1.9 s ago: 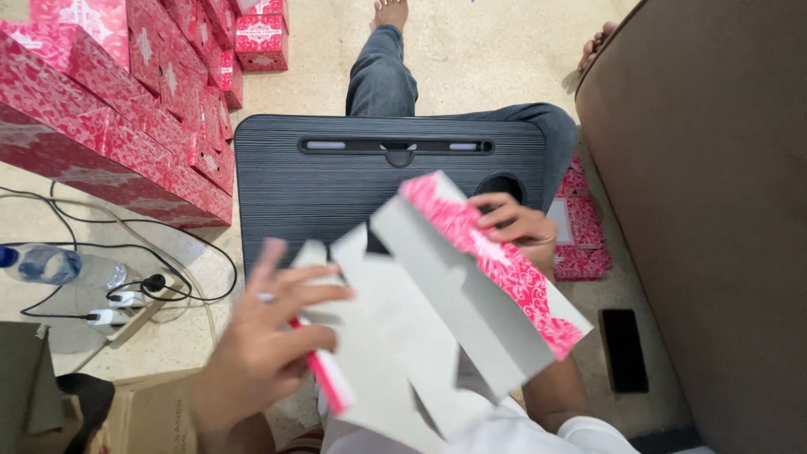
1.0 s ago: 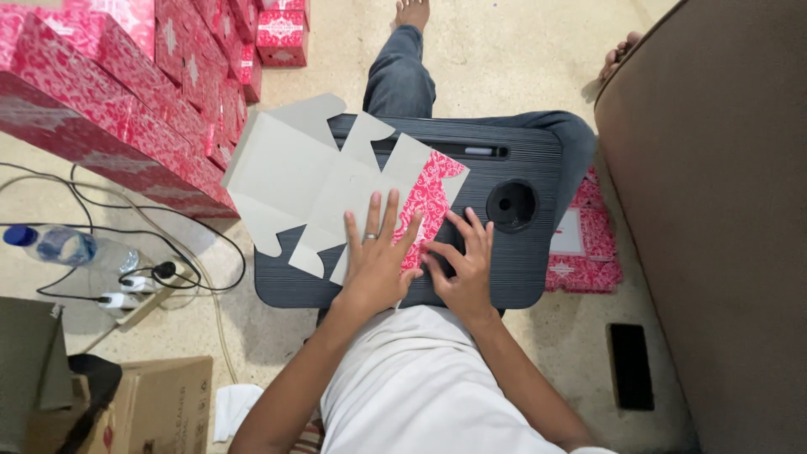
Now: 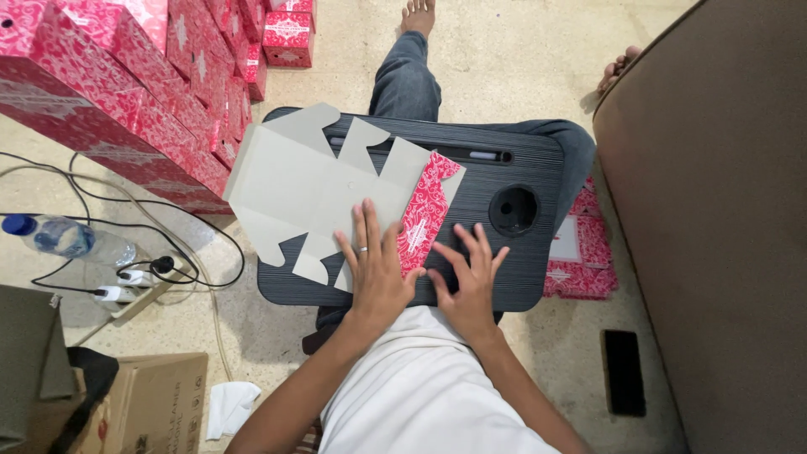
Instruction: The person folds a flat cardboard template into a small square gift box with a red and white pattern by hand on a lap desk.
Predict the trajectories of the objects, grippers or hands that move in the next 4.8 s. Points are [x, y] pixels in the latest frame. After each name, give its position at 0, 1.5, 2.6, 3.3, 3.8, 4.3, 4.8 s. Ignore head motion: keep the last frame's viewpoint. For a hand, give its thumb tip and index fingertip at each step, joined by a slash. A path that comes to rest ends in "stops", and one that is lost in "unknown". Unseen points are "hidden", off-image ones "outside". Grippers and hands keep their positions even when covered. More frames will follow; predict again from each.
pink and white patterned cardboard box template: [345, 202] [423, 155] [422, 154] [432, 178] [415, 187] [411, 185] [407, 185]
left hand: [421, 274]/[400, 223] [433, 256]/[420, 211] [432, 260]/[431, 215] [412, 290]/[408, 246] [402, 296]/[431, 237] [407, 294]/[417, 223] [408, 298]/[418, 226]
right hand: [427, 271]/[434, 247] [440, 284]/[436, 255] [459, 281]/[450, 261] [448, 280]/[495, 234] [468, 272]/[491, 233] [452, 289]/[448, 252] [437, 288]/[428, 265]

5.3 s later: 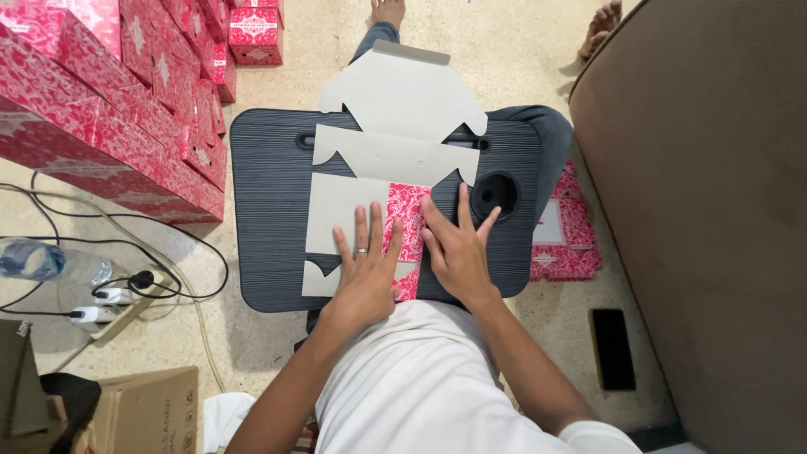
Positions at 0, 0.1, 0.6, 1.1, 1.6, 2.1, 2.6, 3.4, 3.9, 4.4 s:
pink and white patterned cardboard box template: [386, 179] [385, 179] [385, 177] [389, 177] [391, 180] [386, 181] [383, 181] [370, 177] stops
left hand: [394, 294]/[398, 220] [396, 294]/[398, 219] [396, 293]/[396, 218] [394, 291]/[399, 217] [364, 293]/[390, 223] [350, 288]/[387, 242] [345, 286]/[383, 241] [414, 270]/[403, 208] [416, 256]/[408, 210] [411, 241]/[411, 208]
right hand: [423, 230]/[420, 198] [403, 246]/[420, 192] [399, 305]/[413, 200] [408, 282]/[411, 238] [411, 262]/[421, 229] [424, 254]/[462, 212] [387, 263]/[425, 187] [382, 260]/[394, 209] [398, 269]/[412, 204] [409, 247]/[428, 177]

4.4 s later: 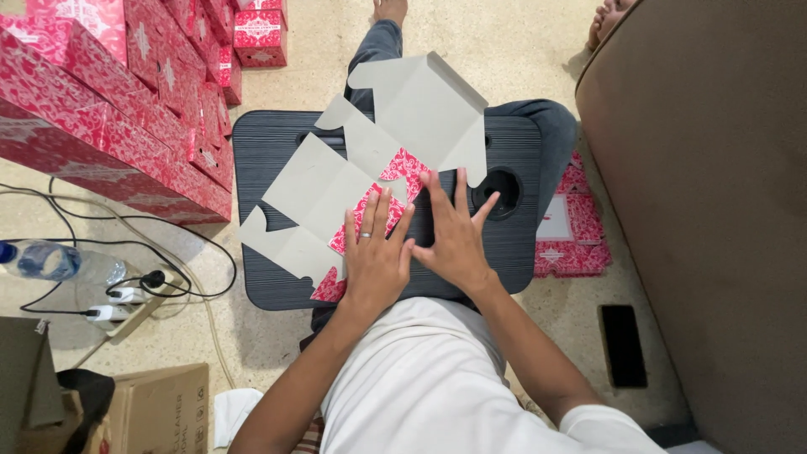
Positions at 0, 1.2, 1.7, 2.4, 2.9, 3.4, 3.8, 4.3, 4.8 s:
pink and white patterned cardboard box template: [371, 174] [355, 144] [343, 147] [342, 150] [349, 174] [349, 202] [340, 218] [342, 212] [329, 180]
left hand: [415, 238]/[413, 205] [417, 170]/[412, 138] [362, 161]/[381, 119] [387, 154]/[382, 119] [387, 229]/[412, 177] [366, 264]/[407, 230] [406, 291]/[417, 235] [409, 289]/[413, 236] [402, 248]/[399, 193]
right hand: [413, 244]/[430, 173] [394, 189]/[409, 129] [382, 209]/[401, 156] [380, 306]/[364, 265] [459, 253]/[464, 231] [429, 253]/[436, 231] [424, 253]/[422, 231] [462, 241]/[457, 225] [430, 288]/[424, 267]

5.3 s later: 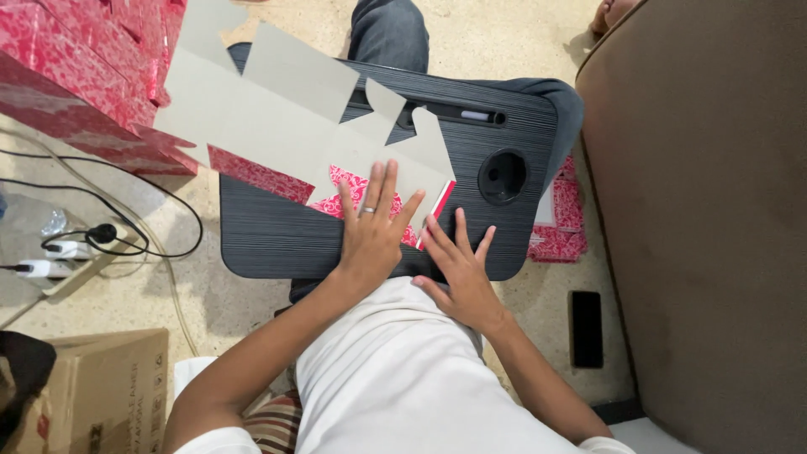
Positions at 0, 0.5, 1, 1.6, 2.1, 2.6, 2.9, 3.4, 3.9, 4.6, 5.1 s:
pink and white patterned cardboard box template: [318, 141] [323, 140] [325, 132] [417, 99] [436, 104] [435, 105] [434, 109] [434, 111] [440, 110] [450, 128] [445, 143]
left hand: [395, 219]/[424, 192] [420, 249]/[424, 189] [419, 245]/[437, 213] [401, 231]/[412, 219] [396, 223]/[399, 205] [397, 216]/[411, 186] [410, 224]/[414, 201] [419, 232]/[413, 201] [414, 239]/[413, 204] [401, 246]/[404, 217] [373, 259]/[385, 227]
right hand: [413, 280]/[417, 232] [431, 256]/[470, 200] [426, 238]/[461, 176] [420, 274]/[427, 232] [412, 279]/[412, 249] [399, 271]/[402, 236] [406, 271]/[412, 226] [428, 246]/[444, 181] [418, 240]/[437, 169] [425, 255]/[467, 209] [399, 261]/[421, 204]

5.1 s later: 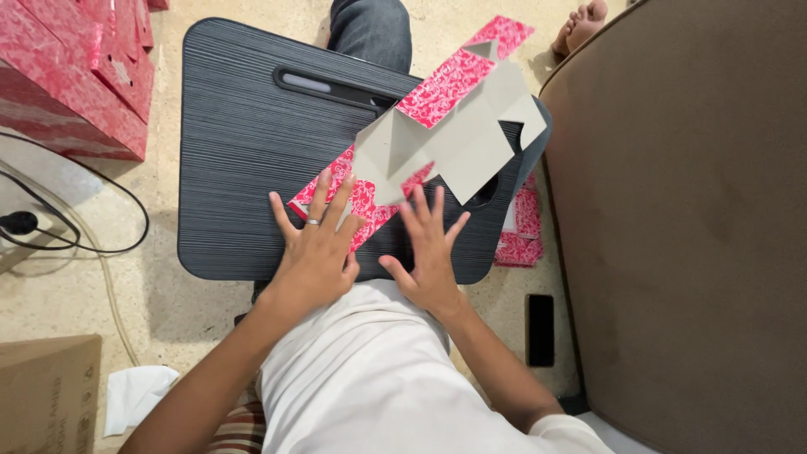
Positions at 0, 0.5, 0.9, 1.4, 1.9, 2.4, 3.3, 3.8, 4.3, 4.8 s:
pink and white patterned cardboard box template: [426, 141] [425, 139] [424, 136] [424, 135] [425, 135] [425, 142] [388, 149] [390, 149] [378, 175] [376, 175]
left hand: [346, 257]/[360, 225] [344, 253]/[357, 222] [345, 252]/[356, 221] [345, 250]/[355, 219] [346, 247]/[356, 217] [342, 238]/[355, 219] [400, 254]/[390, 209] [379, 234]/[387, 208] [386, 251]/[384, 211] [400, 256]/[388, 211]
right hand: [375, 260]/[400, 202] [362, 259]/[368, 209] [374, 241]/[373, 202] [362, 260]/[369, 200] [352, 283]/[355, 229] [347, 288]/[351, 241] [347, 306]/[333, 266] [380, 301]/[373, 266] [381, 294]/[390, 240] [399, 310]/[390, 274]

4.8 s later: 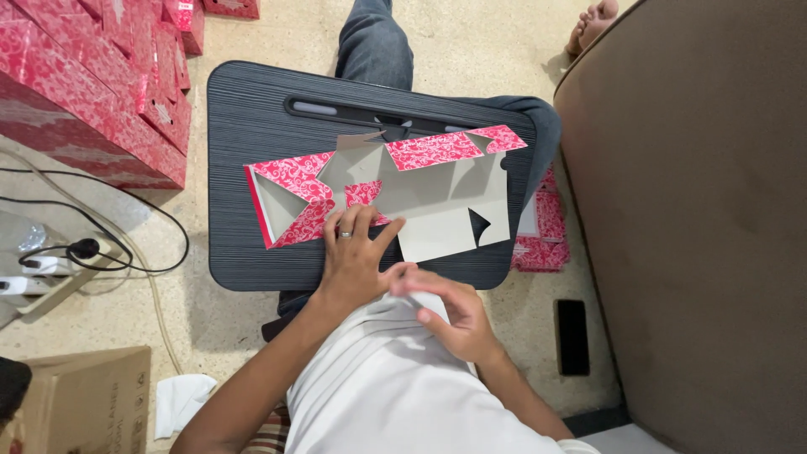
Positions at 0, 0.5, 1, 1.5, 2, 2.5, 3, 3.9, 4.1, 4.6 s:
pink and white patterned cardboard box template: [386, 189] [385, 190] [388, 188] [388, 188] [385, 190] [382, 191] [353, 196] [335, 191] stops
left hand: [413, 265]/[399, 222] [404, 228]/[392, 229] [393, 223]/[400, 218] [391, 222]/[402, 219] [392, 225]/[398, 222] [386, 226]/[391, 227] [364, 227]/[349, 225] [347, 219]/[333, 219] stops
right hand: [406, 315]/[397, 281] [407, 270]/[402, 248] [395, 269]/[393, 230] [418, 256]/[420, 216] [423, 257]/[438, 212] [429, 259]/[439, 218] [418, 296]/[411, 263] [425, 282]/[443, 223] [450, 252]/[462, 218] [415, 222]/[450, 189]

